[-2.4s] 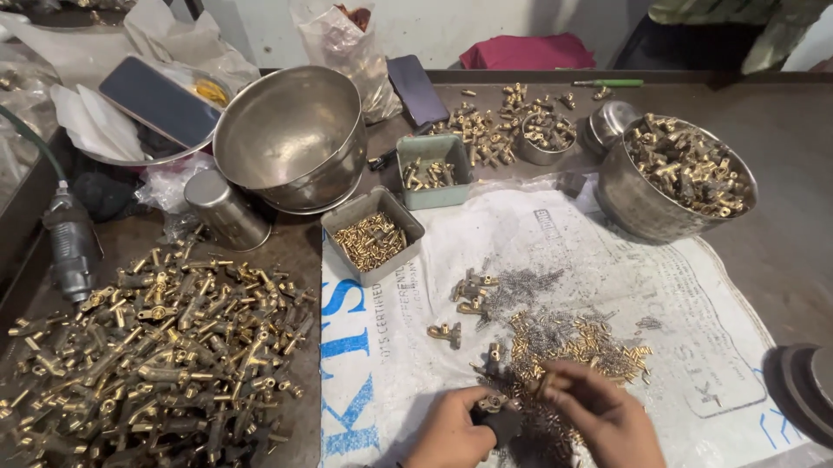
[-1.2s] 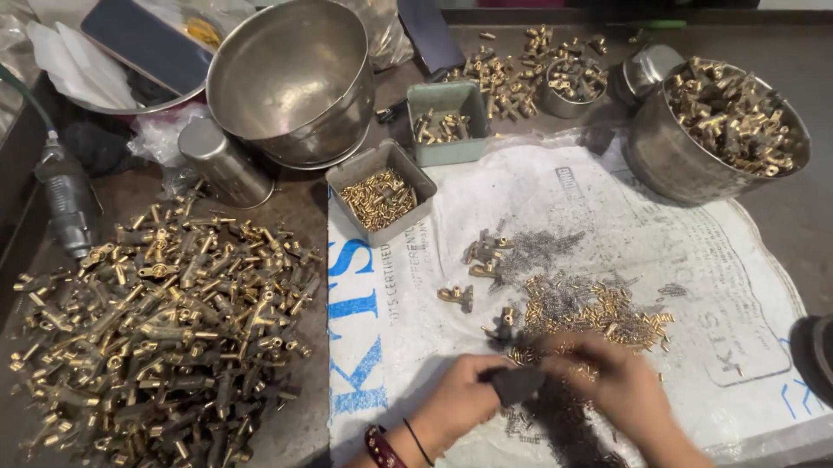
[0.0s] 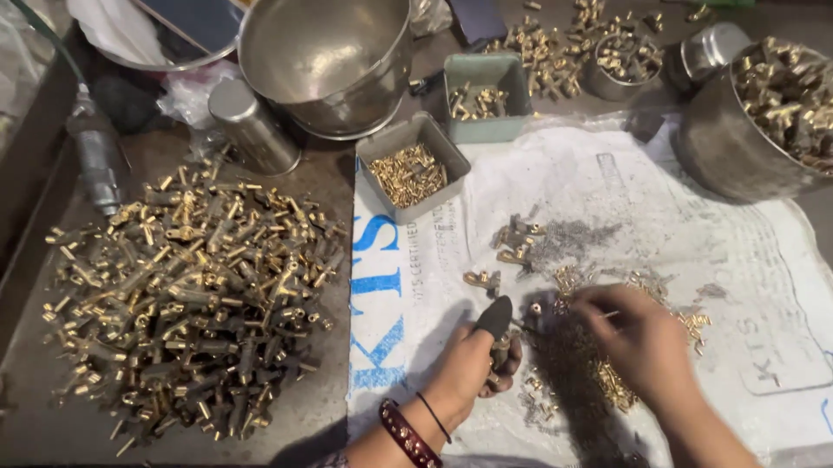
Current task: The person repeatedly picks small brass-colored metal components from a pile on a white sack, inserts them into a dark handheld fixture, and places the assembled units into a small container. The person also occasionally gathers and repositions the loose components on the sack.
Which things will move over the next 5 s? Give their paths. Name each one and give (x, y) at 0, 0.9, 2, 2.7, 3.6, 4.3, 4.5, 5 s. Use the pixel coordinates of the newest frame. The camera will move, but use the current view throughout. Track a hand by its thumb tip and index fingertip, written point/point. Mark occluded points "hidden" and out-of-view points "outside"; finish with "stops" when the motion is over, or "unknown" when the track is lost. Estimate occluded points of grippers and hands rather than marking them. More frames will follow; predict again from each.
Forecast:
brass valve fitting: (534, 317) (538, 319) (502, 334) (519, 348) (522, 359) (519, 346) (537, 369) (521, 368)
left hand: (502, 311)/(512, 354) (512, 331)/(524, 346) (521, 347)/(531, 336) (534, 363)/(536, 354) (528, 376)/(537, 345) (536, 365)/(542, 349) (555, 392)/(547, 373) (547, 392)/(551, 390)
right hand: (583, 311)/(582, 298) (544, 322)/(551, 307) (554, 305)/(561, 290) (565, 350)/(559, 330) (570, 355)/(573, 335) (660, 355)/(663, 343) (628, 353)/(620, 328) (571, 378)/(564, 358)

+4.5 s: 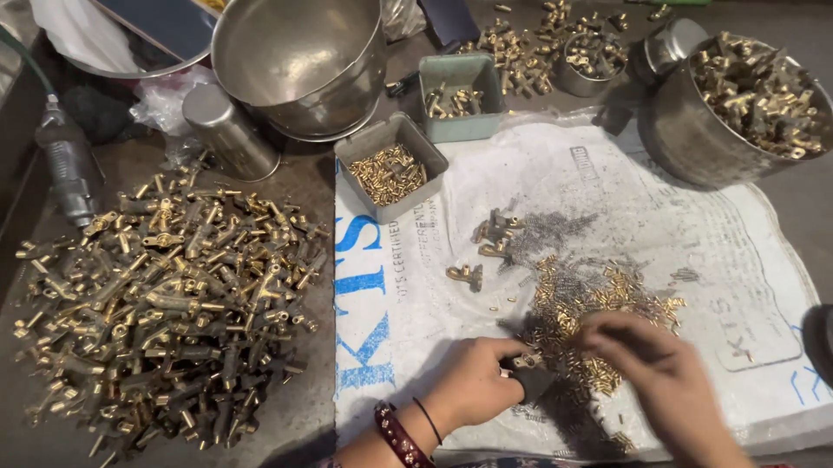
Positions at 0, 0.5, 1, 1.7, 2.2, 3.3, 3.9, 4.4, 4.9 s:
brass valve fitting: (522, 363) (507, 362) (492, 362) (490, 381) hidden hidden hidden hidden hidden
brass valve fitting: (466, 276) (466, 276) (466, 276) (466, 276) hidden (517, 362) (499, 355) (503, 348) (507, 340)
left hand: (541, 384)/(532, 367) (533, 385)/(537, 383) (493, 327)/(511, 346) (504, 333)/(519, 341) (544, 405)/(537, 403) (535, 383)/(545, 370) (526, 367)/(523, 346) (514, 342)/(525, 334) (527, 352)/(526, 341)
right hand: (608, 342)/(600, 318) (555, 369)/(547, 350) (522, 316)/(517, 297) (524, 342)/(528, 330) (517, 305)/(505, 277) (538, 292)/(521, 271) (535, 353)/(534, 337) (649, 338)/(652, 324) (618, 425)/(622, 396)

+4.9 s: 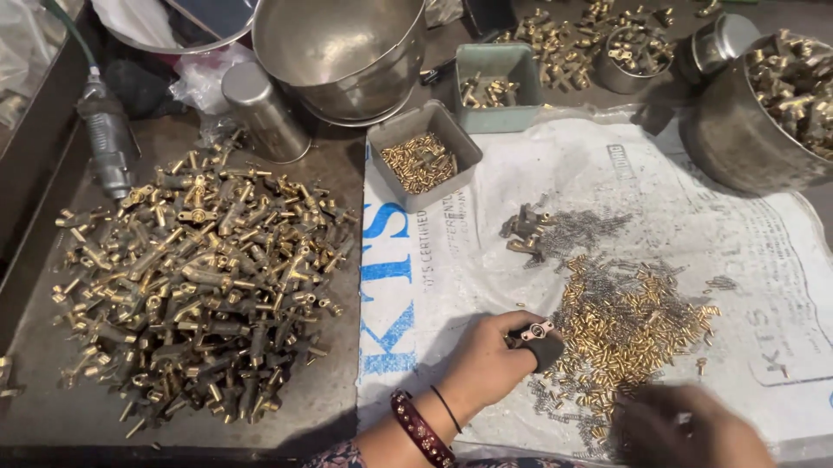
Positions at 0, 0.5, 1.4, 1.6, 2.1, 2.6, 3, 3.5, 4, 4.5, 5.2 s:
brass valve fitting: (536, 331) (547, 349) hidden hidden (525, 342) (384, 296) (258, 255) hidden hidden hidden hidden
brass valve fitting: (519, 222) (519, 222) (519, 222) (519, 222) (519, 222) (519, 222) (519, 222) (515, 224) (468, 326) (495, 335) (551, 404)
left hand: (554, 346)/(553, 335) (564, 366)/(554, 350) (566, 376)/(573, 382) (575, 374)/(575, 389) (516, 312)/(540, 318) (530, 327)/(540, 340) (295, 255)/(285, 225) (541, 349)/(548, 326) (466, 308)/(479, 291) (498, 357)/(515, 325) (544, 416)/(554, 386)
right hand: (641, 427)/(646, 398) (647, 334)/(654, 313) (589, 372)/(581, 355) (555, 312)/(548, 297) (564, 341)/(564, 325) (552, 362)/(557, 347) (636, 379)/(634, 373) (529, 236)/(529, 218) (476, 232)/(475, 213) (530, 333)/(526, 319) (607, 409)/(612, 396)

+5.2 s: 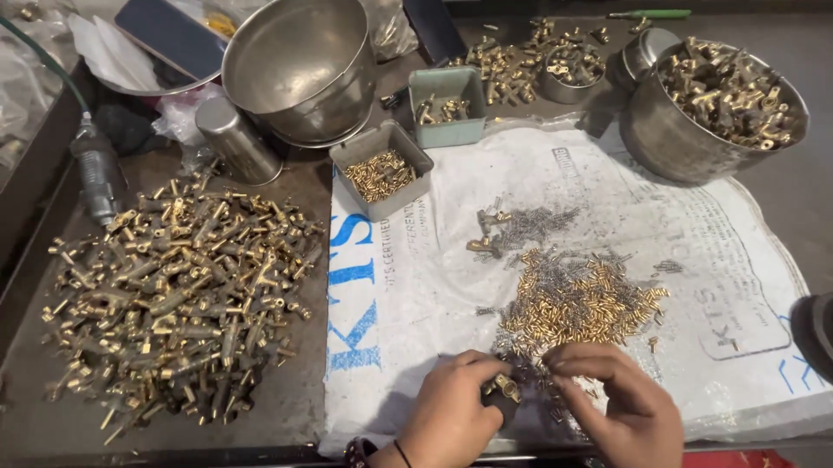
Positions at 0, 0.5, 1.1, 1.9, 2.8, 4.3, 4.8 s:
brass valve fitting: (502, 387) (529, 406) (488, 408) (493, 352) hidden (506, 372) (506, 372)
brass valve fitting: (484, 246) (484, 246) (484, 246) (484, 246) (484, 246) (467, 236) (465, 372)
pile of small brass pins and springs: (577, 312) (577, 312) (577, 312) (551, 311) (549, 316) (543, 311) (542, 312)
bunch of small steel springs: (535, 226) (535, 226) (535, 226) (535, 226) (509, 272) (496, 286) (496, 286)
left hand: (499, 401)/(508, 373) (508, 423)/(514, 389) (495, 427)/(492, 407) (495, 370)/(495, 344) (499, 358)/(487, 318) (452, 243)/(467, 227) (471, 230)/(482, 212)
right hand: (555, 388)/(556, 374) (552, 416)/(553, 401) (620, 433)/(616, 418) (595, 300)/(620, 265) (506, 299)/(501, 256) (536, 294)/(549, 256) (542, 283)/(553, 256)

